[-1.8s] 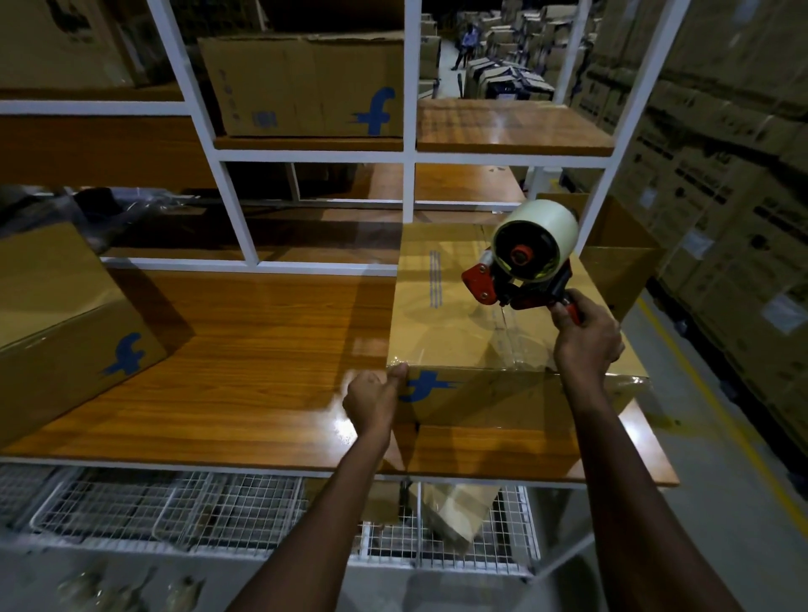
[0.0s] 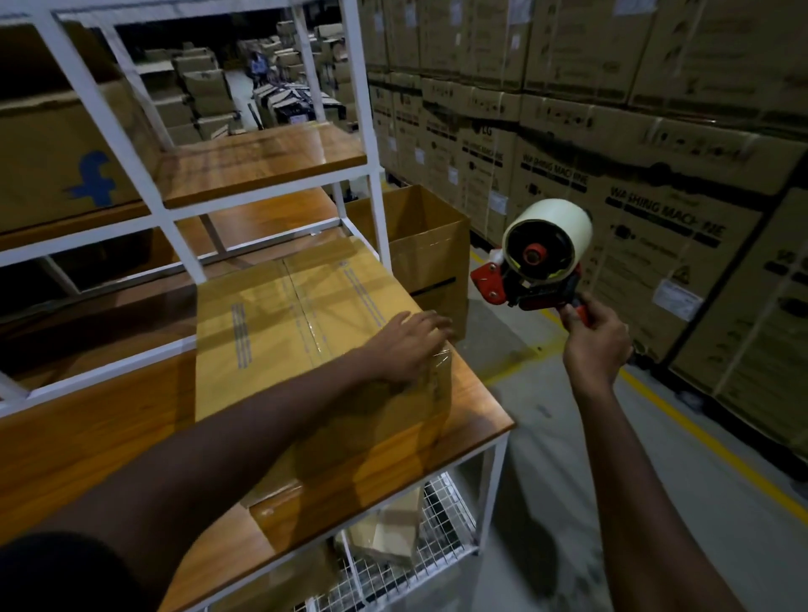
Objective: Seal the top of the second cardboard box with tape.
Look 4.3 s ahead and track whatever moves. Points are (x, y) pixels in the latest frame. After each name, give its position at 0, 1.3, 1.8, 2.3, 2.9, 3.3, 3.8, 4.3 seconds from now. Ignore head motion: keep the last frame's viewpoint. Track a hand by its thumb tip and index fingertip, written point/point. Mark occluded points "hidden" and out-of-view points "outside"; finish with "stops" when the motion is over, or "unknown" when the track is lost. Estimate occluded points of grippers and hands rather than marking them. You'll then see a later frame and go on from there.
red tape dispenser with clear tape roll: (537, 262) (535, 271) (504, 273) (447, 265) (389, 289) (399, 297) (373, 324) (299, 331)
taped cardboard box with blue logo: (316, 353) (297, 361) (283, 372) (249, 411) (264, 423) (201, 449) (270, 436) (270, 392)
left hand: (435, 362)/(455, 334) (432, 386)/(423, 383) (429, 393)/(404, 342) (374, 419)/(351, 377) (327, 520)/(329, 428) (312, 522)/(297, 442) (255, 572)/(291, 490) (207, 447)/(203, 401)
right hand: (566, 305)/(581, 293) (563, 314)/(579, 299) (537, 316)/(553, 300) (488, 309)/(495, 298) (435, 335)/(448, 322) (446, 357)/(460, 336) (420, 372)/(432, 352) (349, 368)/(357, 344)

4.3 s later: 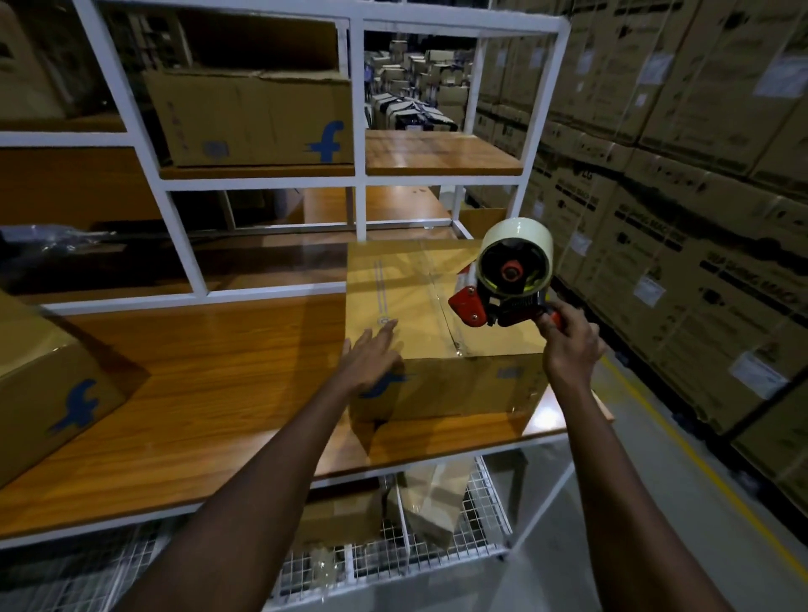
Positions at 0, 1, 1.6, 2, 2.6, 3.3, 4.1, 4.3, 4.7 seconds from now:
red tape dispenser with clear tape roll: (508, 279) (461, 277) (445, 289) (426, 310) (401, 320) (402, 326) (402, 330) (400, 328) (448, 328)
left hand: (404, 350)/(397, 319) (404, 311)/(401, 312) (391, 334)/(373, 331) (348, 356)/(341, 339) (324, 376)/(318, 364) (343, 370)/(327, 369) (367, 392)/(346, 348) (366, 386)/(358, 353) (363, 388)/(357, 355)
right hand: (546, 313)/(550, 299) (495, 305)/(498, 292) (469, 318)/(472, 305) (463, 333)/(464, 313) (443, 330)/(440, 314) (442, 332)/(441, 316) (439, 333)/(442, 319) (439, 329)/(441, 321) (490, 328)/(488, 320)

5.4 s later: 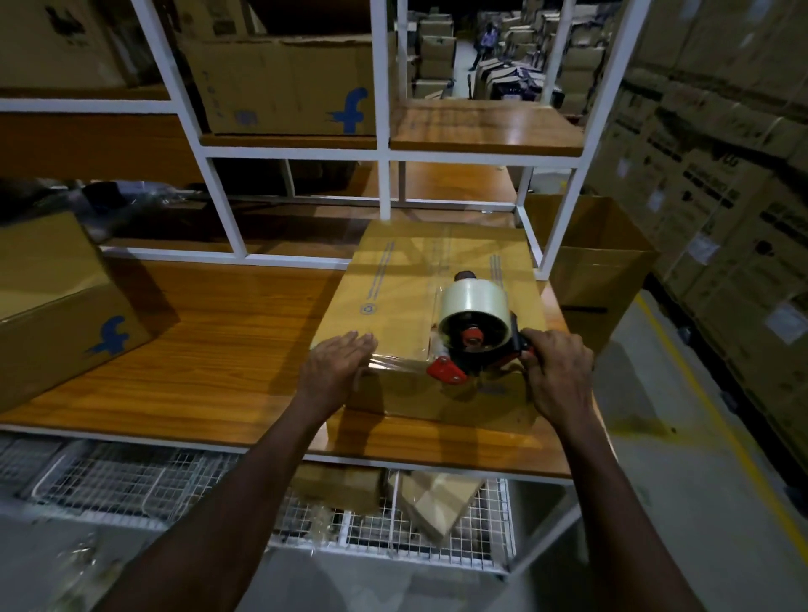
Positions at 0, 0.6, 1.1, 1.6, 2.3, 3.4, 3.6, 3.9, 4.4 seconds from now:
red tape dispenser with clear tape roll: (472, 336) (533, 341) (515, 352) (529, 360) (584, 407) (511, 395) (538, 390) (558, 393) (534, 393)
taped cardboard box with blue logo: (436, 322) (458, 323) (436, 327) (422, 330) (438, 333) (417, 317) (406, 315) (385, 313) (376, 311)
left hand: (362, 375)/(370, 346) (453, 398)/(468, 354) (408, 394)/(425, 354) (420, 395)/(433, 360) (455, 403)/(464, 361) (439, 390)/(446, 355) (434, 383)/(440, 350) (418, 381)/(426, 347) (412, 381)/(418, 349)
right hand: (533, 351)/(530, 335) (596, 359)/(584, 345) (578, 376)/(570, 360) (587, 387)/(576, 370) (638, 441)/(626, 422) (560, 428)/(555, 421) (583, 430)/(586, 419) (587, 437)/(598, 424) (565, 429)/(582, 414)

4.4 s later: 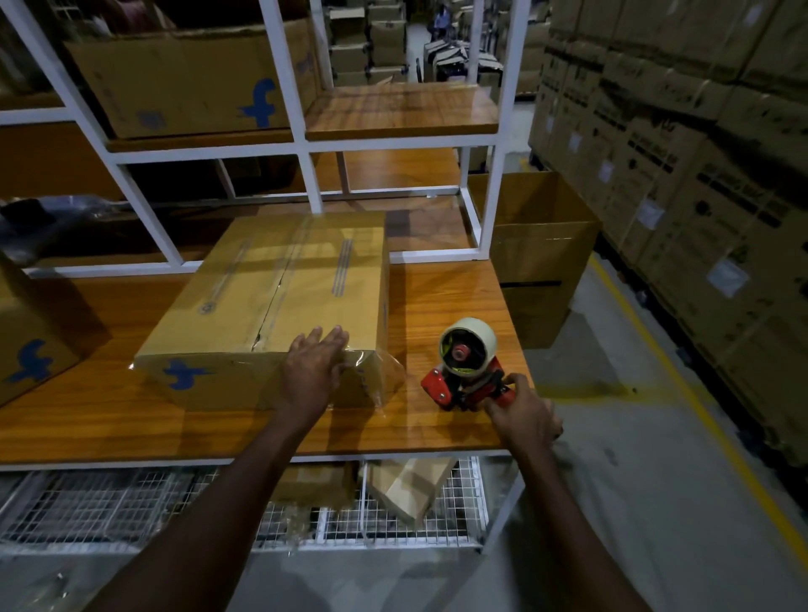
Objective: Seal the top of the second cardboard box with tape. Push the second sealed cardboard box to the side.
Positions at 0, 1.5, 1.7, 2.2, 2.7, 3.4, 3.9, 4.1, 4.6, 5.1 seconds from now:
red tape dispenser with clear tape roll: (466, 371) (487, 371) stops
taped cardboard box with blue logo: (278, 307) (260, 310) (258, 311) (237, 313) (238, 316) (232, 316) (234, 318) (229, 318) (235, 314) (240, 315)
left hand: (337, 373)/(341, 340) (323, 377)/(338, 332) (322, 379)/(336, 332) (243, 367)/(252, 322) (138, 396)/(121, 364) (139, 381)/(142, 364) (144, 360)/(149, 362) (143, 360)/(141, 370) (155, 361)/(156, 321) (183, 362)/(206, 326)
right hand: (492, 402)/(509, 386) (336, 379)/(375, 345) (337, 385)/(376, 349) (270, 366)/(293, 318) (186, 362)/(205, 335) (189, 357)/(208, 339) (184, 348)/(207, 345) (166, 355)/(207, 346) (194, 374)/(212, 350) (223, 359)/(254, 331)

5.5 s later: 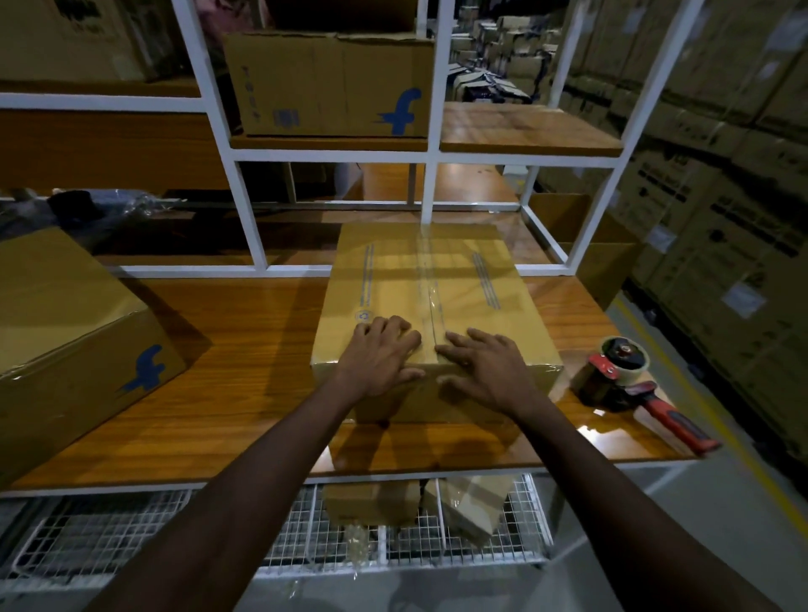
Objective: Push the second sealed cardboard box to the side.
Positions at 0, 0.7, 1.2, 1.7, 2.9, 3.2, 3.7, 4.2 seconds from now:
taped cardboard box with blue logo: (432, 321) (448, 316) (472, 311) (490, 314) (488, 315) (492, 315) (482, 313) (468, 319)
left hand: (424, 370)/(413, 338) (477, 371)/(461, 334) (530, 367)/(520, 328) (552, 372)/(533, 339) (562, 360)/(525, 342) (553, 362)/(526, 342) (551, 360)/(527, 340) (546, 364)/(530, 343)
right hand: (443, 378)/(444, 340) (508, 373)/(505, 342) (581, 353)/(563, 330) (562, 371)/(552, 349) (542, 387)/(552, 359) (557, 373)/(569, 337) (580, 369)/(562, 377) (560, 382)/(553, 391)

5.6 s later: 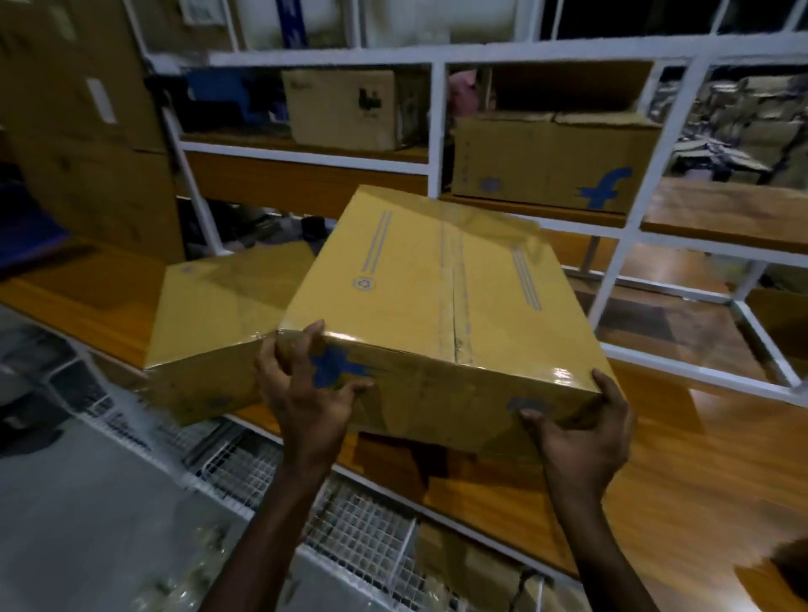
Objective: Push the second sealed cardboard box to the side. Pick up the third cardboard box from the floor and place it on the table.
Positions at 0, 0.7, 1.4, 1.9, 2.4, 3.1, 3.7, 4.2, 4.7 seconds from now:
taped cardboard box with blue logo: (442, 328) (221, 258) (280, 267) hidden hidden hidden hidden hidden hidden
left hand: (369, 380)/(320, 324) (272, 327)/(229, 293) (524, 348)/(507, 288) unknown
right hand: (520, 415)/(589, 373) (279, 326)/(302, 271) (554, 360)/(587, 310) unknown

